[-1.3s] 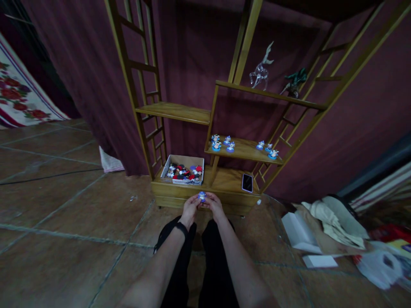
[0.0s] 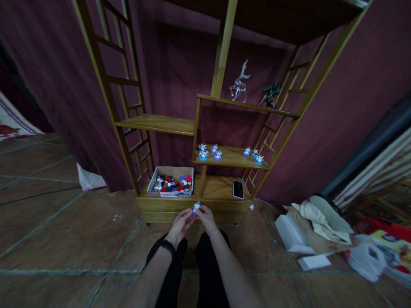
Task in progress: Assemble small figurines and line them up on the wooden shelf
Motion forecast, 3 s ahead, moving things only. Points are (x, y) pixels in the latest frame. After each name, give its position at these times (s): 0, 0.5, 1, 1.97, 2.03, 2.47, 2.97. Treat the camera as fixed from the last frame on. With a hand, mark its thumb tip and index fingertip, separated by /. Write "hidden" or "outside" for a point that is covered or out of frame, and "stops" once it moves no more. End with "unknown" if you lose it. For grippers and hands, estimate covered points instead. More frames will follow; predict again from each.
white duck figurine on a purple base: (196, 208) (199, 207) (207, 204) (248, 159) (247, 159) (251, 157) (251, 157)
left hand: (193, 212)/(193, 210) (196, 213)/(194, 209) (196, 212)/(194, 207) (186, 208)/(186, 204) stops
right hand: (195, 210)/(195, 208) (196, 210)/(197, 208) (206, 205)/(207, 203) (248, 158)/(247, 153) (248, 158)/(247, 154) (251, 157)/(249, 154) (258, 152)/(256, 149)

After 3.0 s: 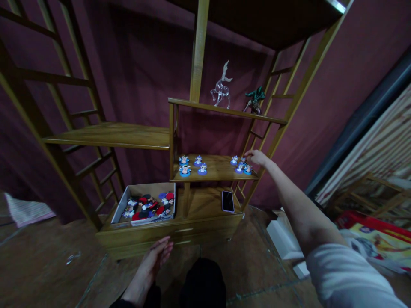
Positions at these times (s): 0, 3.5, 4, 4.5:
right hand: (246, 162)/(245, 158) (232, 158)/(231, 154) (236, 168)/(234, 165) (237, 170)/(235, 168)

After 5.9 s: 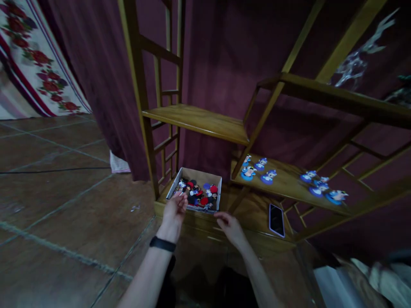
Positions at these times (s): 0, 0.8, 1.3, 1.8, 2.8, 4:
small white and purple duck figure: hidden (205, 186) (195, 187) (199, 189) (208, 192) (210, 193)
left hand: (183, 198)/(181, 192) (176, 188)/(174, 183) (173, 187)/(171, 182) (171, 186)/(168, 182) (200, 196)/(197, 186) (205, 192)/(204, 192)
right hand: (218, 220)/(214, 217) (203, 188)/(202, 185) (194, 191)/(193, 189) (195, 202)/(189, 200) (207, 196)/(208, 190) (210, 196)/(208, 190)

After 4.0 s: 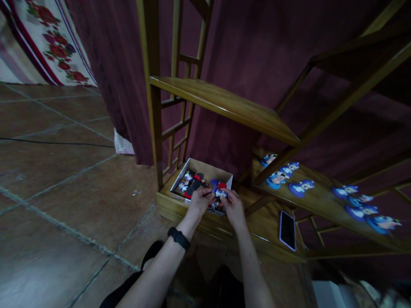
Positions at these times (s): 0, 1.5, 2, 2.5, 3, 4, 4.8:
round purple figurine base: (214, 191) (215, 192) (217, 190) (222, 194) (224, 199) (220, 204) hidden
right hand: (222, 197)/(220, 190) (223, 198)/(218, 190) (220, 196)/(222, 186) (227, 196)/(226, 191) (230, 197)/(228, 194) (224, 201)/(225, 197) (220, 201)/(221, 197)

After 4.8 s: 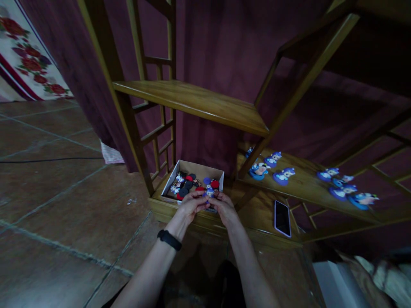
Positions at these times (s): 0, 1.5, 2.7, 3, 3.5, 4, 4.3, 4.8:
small white and purple duck figure: (210, 194) (212, 193) (216, 210) (222, 225) (215, 255) (215, 268) (215, 267) (218, 271)
round purple figurine base: hidden hidden (213, 213) (219, 236) (213, 267) (213, 283) (213, 282) (216, 286)
left hand: (209, 199)/(207, 194) (210, 205)/(210, 191) (215, 218)/(218, 217) (222, 233)/(221, 229) (214, 260)/(214, 256) (212, 270)/(213, 267) (214, 272)/(214, 269) (218, 275)/(211, 275)
right hand: (209, 199)/(210, 195) (211, 198)/(212, 195) (217, 217)/(219, 214) (225, 236)/(225, 232) (219, 266)/(218, 259) (218, 280)/(219, 273) (221, 274)/(219, 270) (223, 281)/(224, 276)

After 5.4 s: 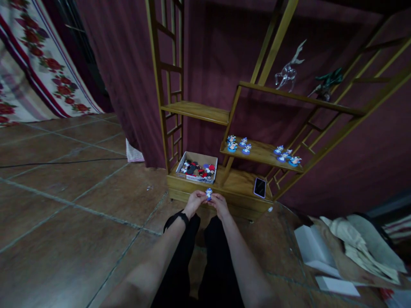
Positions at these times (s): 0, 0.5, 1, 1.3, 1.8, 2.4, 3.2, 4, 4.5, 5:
small white and purple duck figure: (209, 193) (212, 191) (214, 192) (214, 192) (213, 190) (219, 192) (257, 141) (255, 142) stops
round purple figurine base: (209, 199) (210, 196) (210, 195) (211, 195) (212, 196) (216, 197) (255, 145) (253, 146) stops
left hand: (210, 197)/(206, 196) (212, 197)/(210, 193) (211, 200)/(213, 193) (212, 199)/(213, 192) (214, 198)/(215, 196) (217, 200)/(217, 193) (215, 196)/(214, 195) (213, 196)/(212, 196) (210, 195)/(210, 195) (188, 165)/(187, 163)
right hand: (211, 195)/(211, 196) (212, 193)/(212, 193) (213, 194)/(213, 193) (214, 195)/(213, 193) (215, 194)/(215, 192) (218, 194)/(221, 190) (254, 142)/(257, 140) (252, 145)/(254, 143) (253, 145)/(254, 143) (246, 162)/(247, 157)

